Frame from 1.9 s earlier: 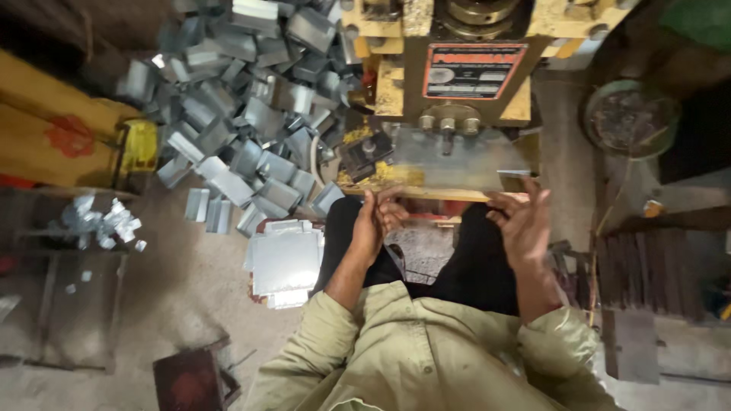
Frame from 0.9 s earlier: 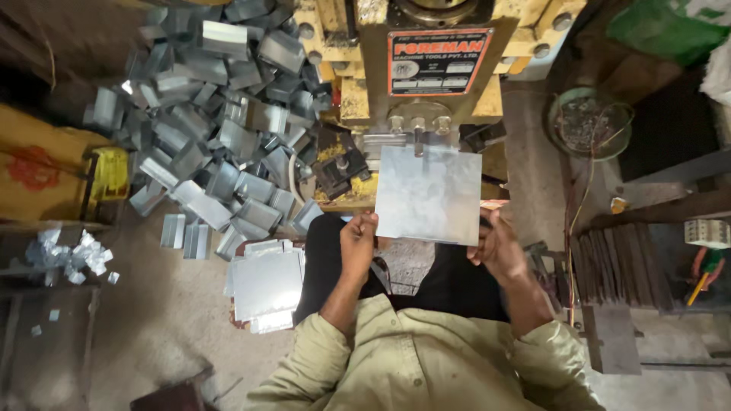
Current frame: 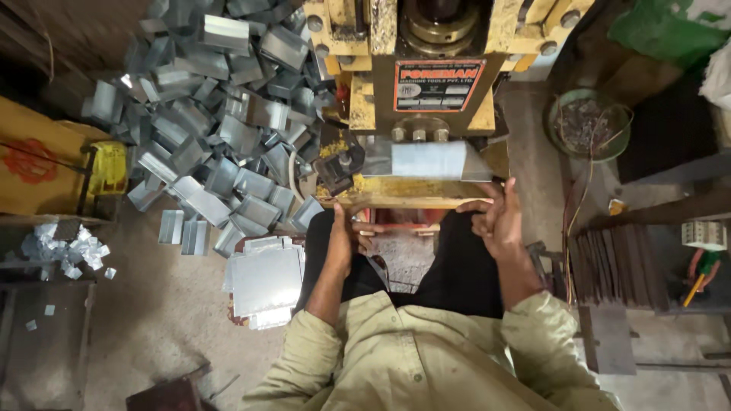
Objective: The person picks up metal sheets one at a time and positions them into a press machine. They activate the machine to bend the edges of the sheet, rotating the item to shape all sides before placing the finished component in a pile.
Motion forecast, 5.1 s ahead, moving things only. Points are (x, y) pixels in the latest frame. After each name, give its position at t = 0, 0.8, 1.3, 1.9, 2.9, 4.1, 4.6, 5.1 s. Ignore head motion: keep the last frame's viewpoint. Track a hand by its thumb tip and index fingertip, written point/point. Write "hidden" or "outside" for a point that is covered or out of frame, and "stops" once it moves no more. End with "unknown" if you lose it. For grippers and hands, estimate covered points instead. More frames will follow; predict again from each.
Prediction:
notched galvanized metal sheet: (428, 161) (419, 173) (419, 170) (433, 217) (421, 155) (362, 227) (200, 90) hidden
left hand: (337, 205)/(370, 204) (385, 206)/(382, 189) (395, 223)/(404, 217) (403, 220)/(405, 229) (384, 187)/(369, 162) (323, 242)/(324, 236) (191, 165)/(216, 145) (296, 256)/(250, 251)
right hand: (515, 182)/(473, 184) (431, 208)/(417, 215) (433, 207)/(423, 208) (477, 206)/(454, 195) (444, 185)/(468, 158) (406, 232)/(404, 202) (395, 255)/(387, 247) (401, 255)/(394, 252)

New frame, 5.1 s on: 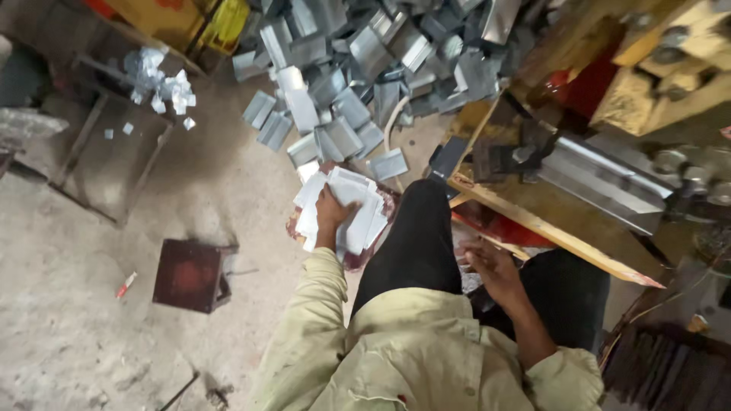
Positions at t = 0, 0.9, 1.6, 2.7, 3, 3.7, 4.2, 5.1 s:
notched galvanized metal sheet: (340, 210) (350, 206) (547, 228) (565, 203) (571, 197) (552, 234) (536, 210) (564, 189)
left hand: (365, 199)/(326, 171) (342, 199)/(341, 198) (456, 213)/(464, 227) (460, 179)/(487, 201) (457, 180)/(491, 196) (499, 227)/(504, 207) (470, 213)/(472, 210) (463, 173)/(493, 190)
right hand: (470, 256)/(463, 247) (478, 230)/(463, 225) (544, 276)/(556, 254) (635, 262)/(592, 224) (655, 239)/(596, 211) (622, 298)/(609, 284) (552, 271)/(556, 253) (647, 225)/(590, 217)

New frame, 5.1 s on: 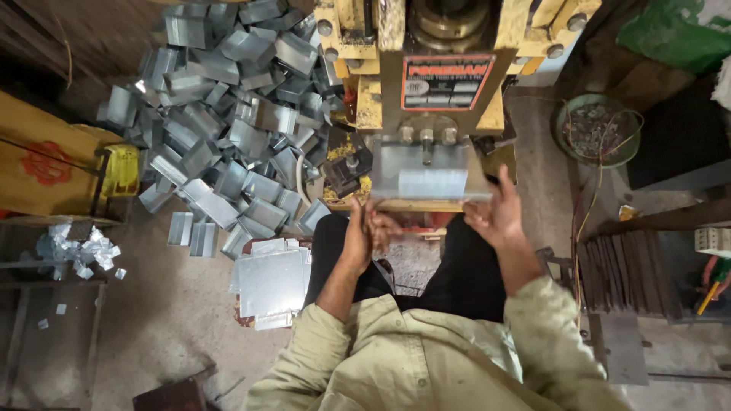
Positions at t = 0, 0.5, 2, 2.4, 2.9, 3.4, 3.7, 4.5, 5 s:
notched galvanized metal sheet: (428, 174) (425, 180) (424, 210) (423, 163) (428, 156) (430, 194) (365, 236) hidden hidden
left hand: (351, 200)/(387, 200) (393, 216)/(394, 207) (333, 192)/(389, 193) (390, 194)/(374, 162) (396, 182)/(369, 173) (392, 215)/(383, 200) (335, 256)/(332, 249) (259, 182)/(230, 168) (288, 297)/(239, 291)
right hand: (505, 169)/(464, 184) (441, 229)/(433, 222) (479, 206)/(471, 178) (441, 192)/(467, 162) (447, 185)/(484, 160) (476, 194)/(474, 193) (405, 239)/(410, 215) (383, 256)/(375, 255) (376, 263)/(370, 262)

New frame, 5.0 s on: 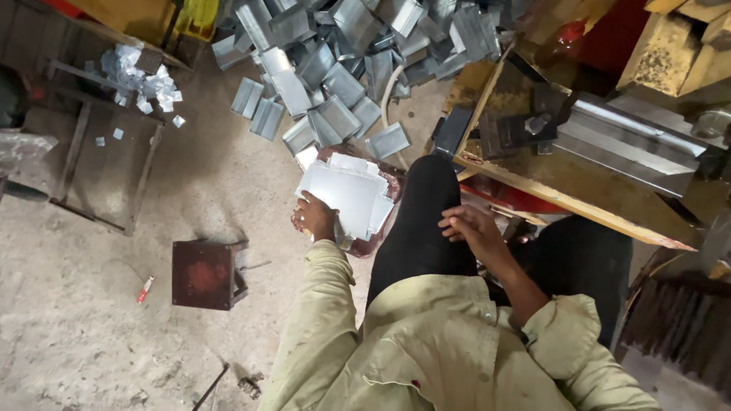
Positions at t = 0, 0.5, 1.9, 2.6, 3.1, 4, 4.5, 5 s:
notched galvanized metal sheet: (342, 200) (338, 198) (326, 197) (323, 203) (315, 180) (542, 188) (561, 167) (583, 158)
left hand: (341, 210)/(297, 187) (335, 207)/(304, 186) (311, 197)/(266, 196) (285, 196)/(267, 199) (295, 184)/(287, 173) (480, 193)/(481, 194) (496, 170)/(501, 169) (464, 143)/(494, 161)
right hand: (454, 219)/(446, 215) (461, 218)/(453, 214) (491, 230)/(481, 225) (487, 226)/(478, 221) (479, 222)/(472, 216) (562, 250)/(570, 224) (601, 222)/(621, 193) (671, 223)/(626, 193)

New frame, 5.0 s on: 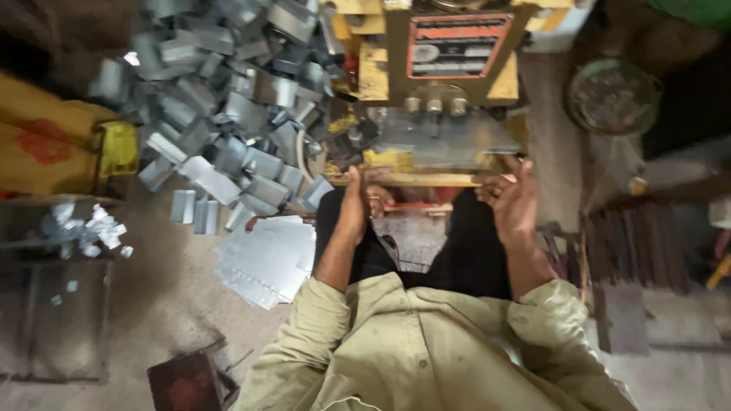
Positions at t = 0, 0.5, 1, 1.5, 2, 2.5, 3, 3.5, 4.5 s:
notched galvanized metal sheet: (448, 143) (452, 164) (440, 168) (432, 154) (439, 141) (446, 145) (429, 142) (433, 130) (430, 141)
left hand: (349, 168)/(385, 173) (386, 215)/(423, 195) (397, 188)/(403, 187) (377, 180)/(393, 185) (356, 177)/(392, 172) (401, 185)/(405, 184) (383, 182)/(387, 177) (423, 192)/(425, 194) (403, 180)/(380, 150)
right hand: (531, 164)/(495, 156) (464, 217)/(453, 206) (492, 192)/(479, 189) (508, 167)/(471, 174) (510, 139)/(475, 145) (451, 189)/(435, 189) (433, 181)/(418, 191) (448, 183)/(434, 184) (444, 177)/(479, 148)

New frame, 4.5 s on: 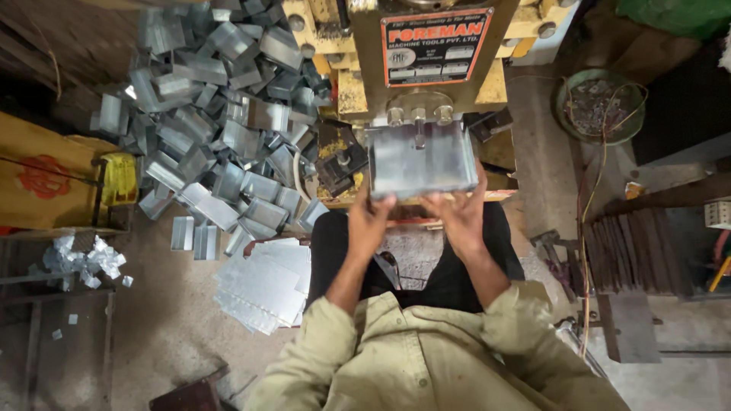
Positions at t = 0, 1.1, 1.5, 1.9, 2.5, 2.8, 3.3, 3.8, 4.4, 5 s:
notched galvanized metal sheet: (421, 160) (428, 176) (333, 237) (232, 117) hidden hidden hidden hidden hidden hidden
notched galvanized metal sheet: (264, 283) (264, 283) (264, 283) (264, 283) (264, 287) (263, 287) (237, 243) (421, 204) (420, 174) (423, 165)
left hand: (396, 200)/(372, 171) (391, 208)/(373, 186) (308, 264)/(314, 266) (198, 168)/(209, 159) (284, 295)/(245, 312) (276, 308)/(239, 321) (261, 260)/(261, 264) (381, 218)/(379, 208) (372, 199)/(385, 196) (342, 198)/(387, 197)
right hand: (437, 195)/(470, 164) (476, 176)/(481, 169) (380, 246)/(372, 220) (377, 250)/(368, 246) (398, 244)/(391, 242) (406, 243)/(399, 241) (402, 242)/(395, 233) (463, 240)/(460, 213) (468, 195)/(476, 167) (492, 155)/(466, 157)

